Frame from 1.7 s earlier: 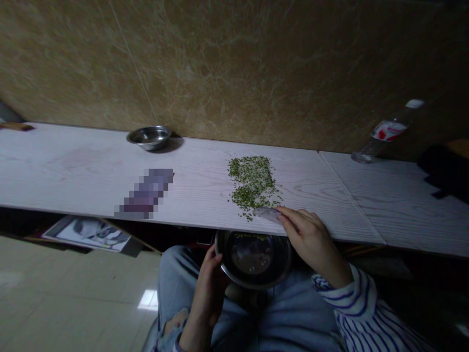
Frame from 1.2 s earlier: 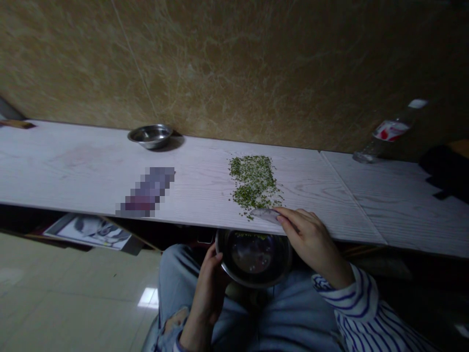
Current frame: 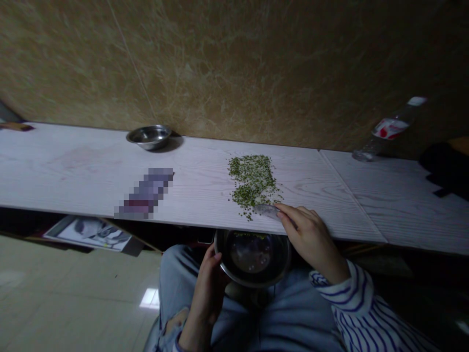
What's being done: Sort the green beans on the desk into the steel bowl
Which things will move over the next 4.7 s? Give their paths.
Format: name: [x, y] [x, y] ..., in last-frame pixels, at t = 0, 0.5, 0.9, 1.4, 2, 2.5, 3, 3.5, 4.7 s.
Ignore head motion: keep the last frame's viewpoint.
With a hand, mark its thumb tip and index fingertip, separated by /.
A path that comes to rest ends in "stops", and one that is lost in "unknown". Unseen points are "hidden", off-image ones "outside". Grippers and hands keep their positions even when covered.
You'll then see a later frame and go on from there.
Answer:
large steel bowl: [252, 254] [252, 254] [252, 254] [252, 255] [250, 255] [251, 254] [251, 255] [250, 254] [235, 257]
clear plastic scraper: [268, 211] [263, 214] [263, 215] [263, 215] [257, 218] [253, 227] [265, 219] [267, 214] [243, 223]
left hand: [221, 250]/[223, 237] [221, 251]/[224, 240] [221, 251]/[224, 239] [221, 251]/[223, 238] [220, 251]/[222, 240] [221, 250]/[221, 239] [220, 251]/[222, 240] [219, 251]/[220, 239] [202, 254]/[206, 240]
right hand: [281, 215]/[272, 207] [278, 217]/[270, 209] [276, 219]/[268, 210] [275, 219]/[268, 210] [271, 222]/[263, 214] [271, 230]/[261, 222] [279, 223]/[270, 214] [280, 217]/[272, 209] [258, 225]/[249, 219]

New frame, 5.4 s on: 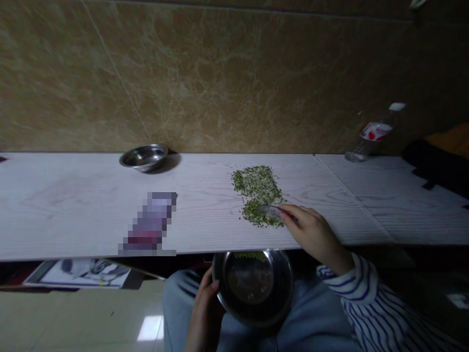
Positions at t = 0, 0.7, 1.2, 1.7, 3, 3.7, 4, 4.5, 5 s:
large steel bowl: [253, 283] [250, 282] [251, 281] [254, 281] [248, 273] [251, 279] [251, 281] [253, 282] [243, 280]
clear plastic scraper: [273, 212] [262, 194] [247, 175] [251, 198] [232, 160] [220, 180] [223, 194] [230, 176] [228, 205]
right hand: [284, 214]/[277, 208] [271, 195]/[265, 192] [251, 176]/[245, 176] [264, 196]/[256, 197] [237, 158]/[234, 157] [228, 176]/[224, 177] [230, 188]/[227, 190] [239, 173]/[235, 174] [237, 197]/[233, 200]

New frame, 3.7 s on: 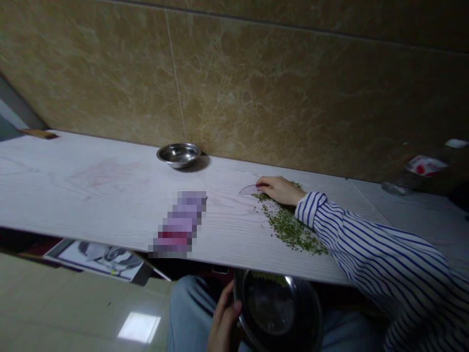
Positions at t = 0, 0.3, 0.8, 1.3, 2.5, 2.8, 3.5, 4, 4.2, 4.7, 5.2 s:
clear plastic scraper: [250, 190] [254, 205] [261, 187] [259, 218] [293, 237] [301, 250] [295, 257] [292, 265] [288, 269] [293, 258] [289, 261]
left hand: [237, 297]/[236, 279] [238, 298]/[237, 280] [240, 299]/[238, 281] [232, 295]/[232, 276] [244, 298]/[241, 278] [241, 300]/[238, 276] [245, 298]/[242, 275] [247, 298]/[244, 277] [248, 298]/[245, 278] [243, 297]/[240, 276] [242, 296]/[240, 275]
right hand: [260, 188]/[254, 188] [263, 201]/[258, 202] [272, 186]/[266, 186] [270, 212]/[265, 214] [312, 244]/[300, 236] [317, 259]/[303, 251] [317, 268]/[302, 261] [314, 278]/[300, 271] [314, 281]/[301, 271] [309, 266]/[298, 255] [306, 268]/[294, 258]

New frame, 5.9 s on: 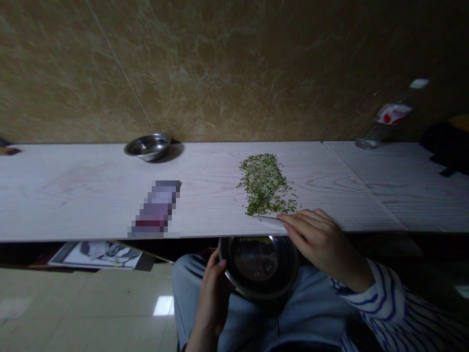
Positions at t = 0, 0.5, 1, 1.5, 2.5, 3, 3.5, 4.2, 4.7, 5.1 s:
clear plastic scraper: [272, 220] [267, 227] [251, 215] [265, 208] [261, 208] [275, 215] [278, 223] [272, 224] [269, 227] [256, 232]
left hand: [225, 257]/[226, 242] [227, 255]/[228, 241] [225, 254]/[224, 239] [227, 252]/[226, 239] [229, 252]/[229, 240] [230, 253]/[231, 242] [231, 254]/[232, 242] [234, 254]/[236, 242] [234, 254]/[234, 242] [232, 254]/[232, 242]
right hand: [288, 226]/[276, 220] [287, 232]/[276, 227] [264, 218]/[254, 213] [280, 211]/[270, 204] [277, 215]/[266, 207] [291, 223]/[280, 215] [298, 232]/[285, 223] [291, 232]/[278, 222] [288, 236]/[275, 227] [278, 240]/[265, 232]

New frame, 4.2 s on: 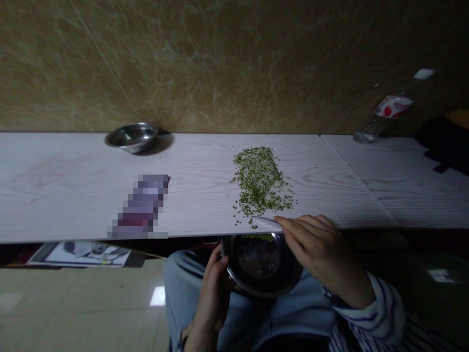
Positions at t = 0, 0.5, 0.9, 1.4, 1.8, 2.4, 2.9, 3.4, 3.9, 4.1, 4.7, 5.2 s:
large steel bowl: [262, 259] [261, 258] [259, 258] [257, 258] [255, 257] [253, 256] [246, 255] [245, 255] stops
clear plastic scraper: [267, 223] [263, 226] [249, 232] [264, 221] [261, 217] [255, 218] [250, 214] [254, 215] [253, 209] [255, 208] [247, 201] [242, 200]
left hand: [226, 253]/[229, 240] [226, 253]/[227, 240] [224, 253]/[225, 239] [222, 253]/[224, 240] [220, 253]/[222, 241] [218, 253]/[219, 240] [212, 252]/[214, 239] [211, 253]/[213, 239] stops
right hand: [286, 231]/[273, 221] [284, 235]/[270, 226] [273, 241]/[259, 231] [281, 228]/[269, 218] [277, 225]/[265, 215] [272, 225]/[260, 215] [266, 221]/[256, 211] [270, 221]/[260, 212] [268, 215]/[260, 206] [267, 213]/[261, 204] [260, 208]/[252, 199] [256, 207]/[248, 198]

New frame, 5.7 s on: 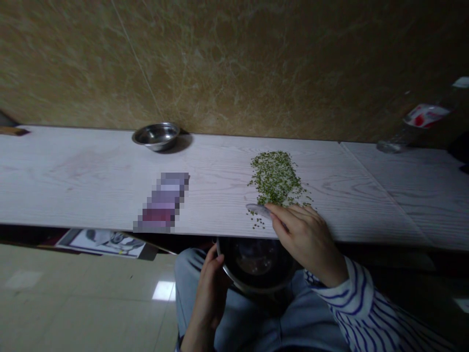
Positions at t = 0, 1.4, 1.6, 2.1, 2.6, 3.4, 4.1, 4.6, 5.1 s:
large steel bowl: [256, 257] [258, 259] [258, 261] [251, 263] [245, 266] [263, 277] [278, 278] [287, 271] [278, 262]
clear plastic scraper: [259, 210] [263, 218] [257, 224] [247, 215] [240, 239] [320, 230] [324, 219] [323, 194] [282, 177]
left hand: [223, 252]/[225, 239] [223, 253]/[226, 240] [224, 254]/[226, 240] [215, 258]/[219, 243] [209, 263]/[214, 248] [235, 286]/[229, 257] [245, 275]/[240, 253] [253, 268]/[249, 247] [247, 265]/[241, 246]
right hand: [275, 215]/[266, 207] [277, 224]/[269, 215] [272, 231]/[263, 222] [262, 220]/[253, 213] [261, 242]/[247, 238] [344, 242]/[327, 226] [342, 227]/[335, 216] [334, 201]/[329, 190] [293, 178]/[285, 169]

